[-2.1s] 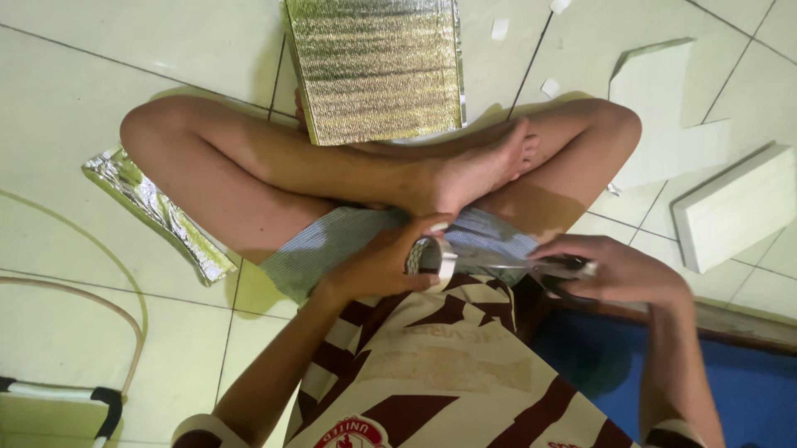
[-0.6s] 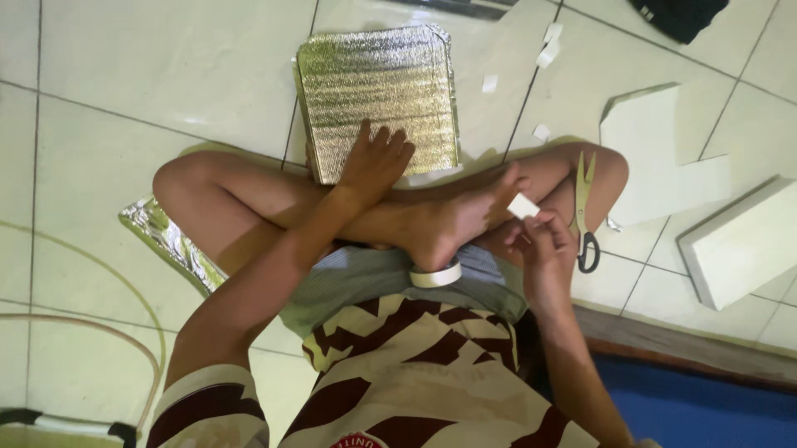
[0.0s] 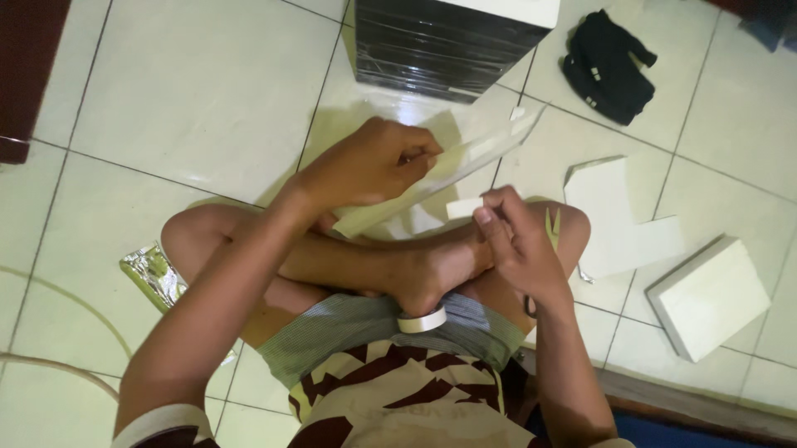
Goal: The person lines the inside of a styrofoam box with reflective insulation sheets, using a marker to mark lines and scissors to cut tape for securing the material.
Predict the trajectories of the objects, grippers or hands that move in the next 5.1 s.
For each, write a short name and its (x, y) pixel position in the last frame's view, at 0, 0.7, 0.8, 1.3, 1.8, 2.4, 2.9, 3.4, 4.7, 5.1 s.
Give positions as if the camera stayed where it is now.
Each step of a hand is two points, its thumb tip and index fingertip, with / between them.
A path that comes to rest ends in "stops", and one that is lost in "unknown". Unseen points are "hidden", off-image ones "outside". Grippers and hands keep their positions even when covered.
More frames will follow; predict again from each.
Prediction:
roll of white double-sided tape: (422, 320) (422, 320) (422, 320) (422, 320) (422, 320) (422, 320) (429, 310) (413, 319) (407, 300) (410, 324)
square reflective insulation sheet: (436, 174) (434, 226) (439, 226) (459, 201) (451, 214) (421, 192) (414, 183) stops
small piece of white tape: (464, 208) (463, 197) (465, 197) (468, 177) (466, 194) hidden hidden hidden hidden hidden
left hand: (432, 163)/(433, 159) (461, 178)/(466, 177) (468, 193)/(467, 183) (452, 192)/(460, 176) (434, 194)/(450, 181) (428, 251)/(429, 226) (418, 333)/(422, 310) (421, 334)/(425, 314) (426, 343)/(431, 298) (429, 367)/(432, 304)
right hand: (479, 213)/(481, 216) (477, 195)/(484, 203) (477, 194)/(485, 202) (460, 182)/(490, 191) (458, 198)/(463, 185) (547, 275)/(545, 265) (448, 329)/(448, 306) (436, 339)/(436, 326) (437, 340)/(444, 294) (482, 336)/(477, 313)

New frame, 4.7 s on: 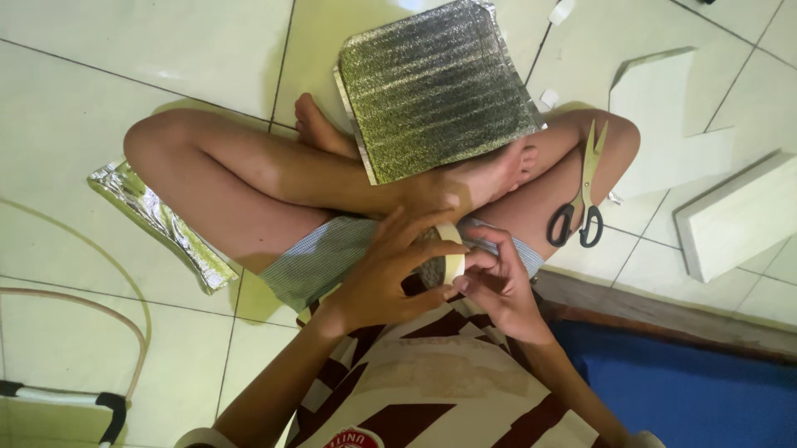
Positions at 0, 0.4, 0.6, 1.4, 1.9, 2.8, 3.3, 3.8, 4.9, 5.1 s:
roll of white double-sided tape: (441, 259) (441, 282) (436, 279) (441, 280) (438, 283) (435, 260) hidden hidden hidden hidden
black-handled scissors: (585, 189) (585, 189) (587, 189) (525, 283) (522, 282) (588, 193) (597, 186) stops
square reflective insulation sheet: (436, 91) (436, 91) (436, 91) (436, 91) (436, 91) (436, 91) (436, 91) (427, 88) (482, 113) (485, 115)
small piece of white tape: hidden hidden hidden hidden (448, 249) (487, 222) (509, 207) (507, 182) (439, 124) (443, 122)
left hand: (454, 295)/(463, 246) (452, 313)/(455, 244) (445, 310)/(446, 239) (449, 311)/(449, 238) (448, 313)/(451, 237) (476, 287)/(485, 218) (427, 233)/(422, 179) (371, 178)/(373, 162) (413, 116)/(421, 125) (434, 131)/(428, 125)
right hand: (460, 282)/(468, 233) (505, 273)/(501, 249) (576, 219)/(596, 196) (565, 315)/(526, 273) (552, 303)/(517, 276) (564, 231)/(573, 216) (518, 215)/(510, 215) (515, 190)/(510, 189) (457, 129)/(459, 136) (456, 122)/(463, 130)

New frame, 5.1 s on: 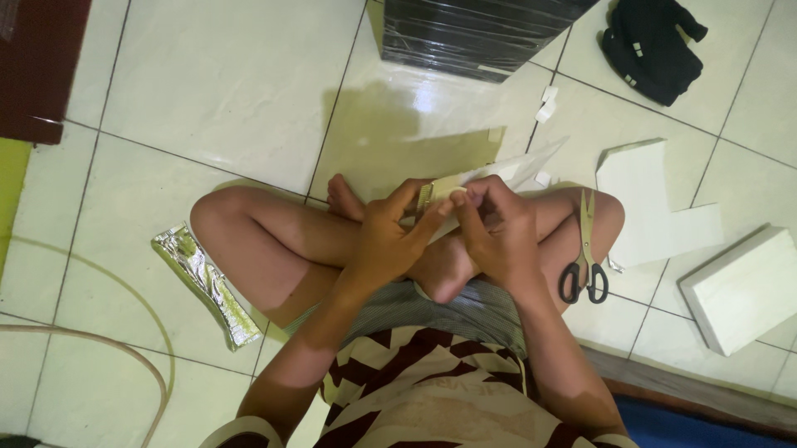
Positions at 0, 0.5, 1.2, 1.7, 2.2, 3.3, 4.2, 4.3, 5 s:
roll of white double-sided tape: hidden hidden hidden (462, 320) (500, 274) (502, 283) (488, 241) (488, 241) (482, 237)
square reflective insulation sheet: (479, 189) (435, 193) (393, 143) (387, 139) stops
small piece of white tape: hidden (472, 148) hidden hidden (381, 94) stops
small piece of white tape: (446, 193) (391, 139) (345, 96) (333, 98) stops
left hand: (439, 200)/(435, 196) (374, 167)/(365, 169) (332, 95)/(325, 91) (345, 143)/(333, 124) (473, 286)/(481, 279) (509, 294)/(521, 275) (492, 266)/(500, 206) (491, 266)/(498, 205) (486, 264)/(496, 197)
right hand: (456, 194)/(462, 200) (484, 185)/(500, 194) (498, 313)/(488, 301) (467, 330)/(467, 327) (550, 280)/(527, 281) (521, 246)/(518, 229) (509, 212)/(495, 204) (515, 218)/(506, 206) (572, 294)/(589, 271)

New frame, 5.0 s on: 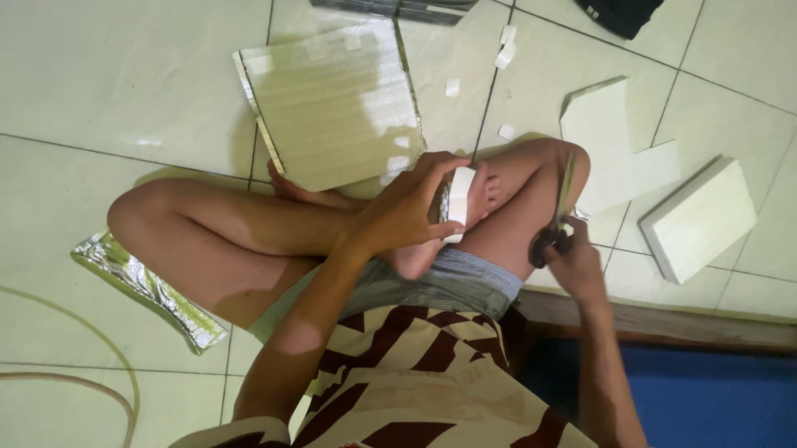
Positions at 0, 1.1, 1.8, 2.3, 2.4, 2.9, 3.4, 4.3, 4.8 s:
roll of white double-sided tape: (453, 204) (455, 208) (467, 212) (456, 205) (451, 199) (399, 142) (404, 144) (464, 134) (464, 134)
black-handled scissors: (558, 217) (531, 201) (595, 229) (567, 199) (557, 193) (568, 194) stops
small piece of white tape: hidden hidden (470, 190) (447, 160) (440, 149) (417, 85) (389, 83) (357, 93) (331, 97)
left hand: (460, 232)/(464, 158) (456, 235)/(468, 162) (461, 246)/(480, 178) (450, 209)/(447, 152) (437, 201)/(437, 143) (403, 159)/(369, 106) (392, 147)/(377, 130) (352, 153)/(353, 126) (360, 151)/(352, 125)
right hand: (551, 246)/(565, 219) (562, 223)/(531, 197) (585, 250)/(587, 220) (554, 210)/(561, 199) (525, 187)/(521, 176) (448, 89)/(444, 92) (414, 136)/(417, 87) (383, 100)/(381, 106) (355, 100)/(356, 108)

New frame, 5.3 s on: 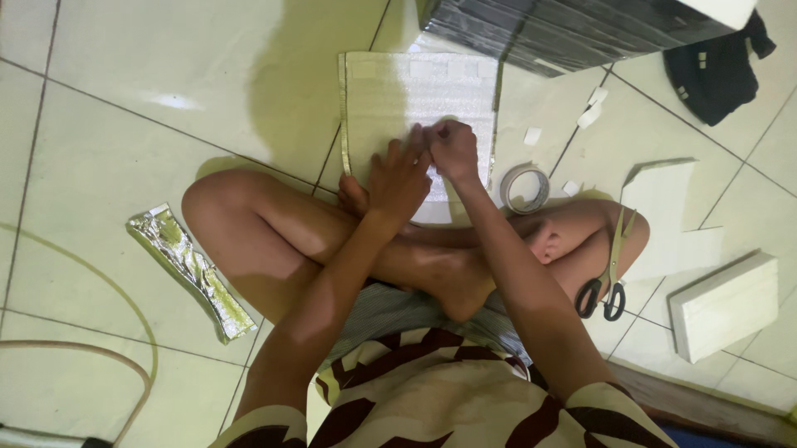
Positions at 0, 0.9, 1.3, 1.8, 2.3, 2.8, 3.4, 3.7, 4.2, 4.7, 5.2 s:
roll of white double-sided tape: (524, 188) (529, 185) (547, 253) (540, 250) (538, 242) (528, 243) (526, 254) (531, 259) (536, 287) (533, 282) (532, 277)
black-handled scissors: (610, 266) (610, 266) (610, 266) (610, 277) (605, 280) (593, 295) (590, 267) (584, 270) (620, 272) (635, 264) (635, 264)
small piece of white tape: hidden hidden hidden hidden hidden hidden hidden (580, 237) (581, 279) (569, 240) (581, 165)
left hand: (424, 181)/(423, 153) (463, 184)/(456, 151) (543, 286)/(574, 232) (537, 279)/(551, 221) (535, 272)/(557, 230) (535, 259)/(557, 214) (532, 270)/(559, 224) (541, 276)/(568, 215) (544, 306)/(575, 261) (549, 286)/(561, 233) (550, 297)/(564, 236)
right hand: (427, 128)/(429, 139) (546, 183)/(553, 182) (545, 238)/(546, 222) (596, 264)/(602, 244) (597, 301)/(615, 288) (596, 325)/(595, 294) (608, 290)/(586, 258) (612, 298)/(590, 270) (600, 296)/(621, 278) (567, 240)/(556, 236) (578, 167)/(573, 165)

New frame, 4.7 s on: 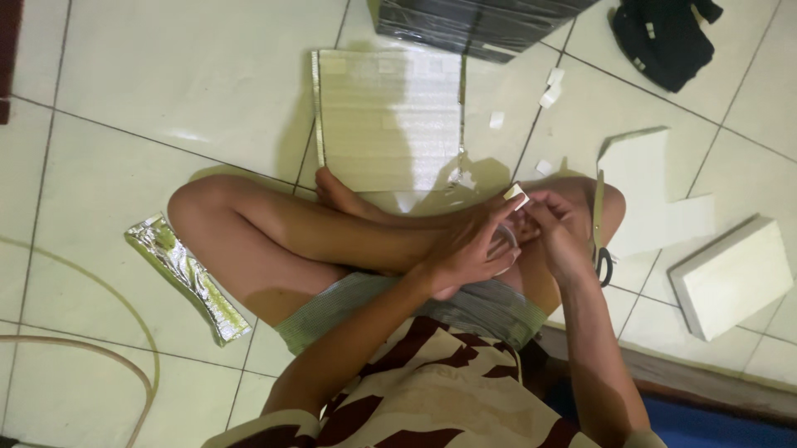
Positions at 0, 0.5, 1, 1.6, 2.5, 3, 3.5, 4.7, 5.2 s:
roll of white double-sided tape: (498, 246) (497, 242) (489, 251) (492, 252) (470, 222) (434, 212) (429, 205) (437, 208) (455, 221)
black-handled scissors: (598, 233) (598, 233) (598, 233) (598, 233) (598, 233) (604, 228) (591, 236) (517, 209) (582, 239)
small piece of white tape: (517, 195) (513, 121) (419, 117) stops
small piece of white tape: hidden hidden hidden hidden hidden hidden hidden (453, 169) (475, 161)
left hand: (519, 252)/(519, 195) (521, 262)/(522, 199) (478, 249)/(504, 225) (487, 259)/(489, 223) (481, 247)/(480, 207) (442, 227)/(444, 182) (440, 217)/(442, 176) (448, 224)/(458, 161) (464, 235)/(469, 153)
right hand: (532, 205)/(521, 203) (527, 132)/(521, 130) (431, 116)/(434, 120) (417, 118)/(436, 118) (495, 132)/(495, 130) (592, 249)/(603, 233) (578, 266)/(595, 243) (547, 228)/(524, 202) (581, 267)/(593, 249)

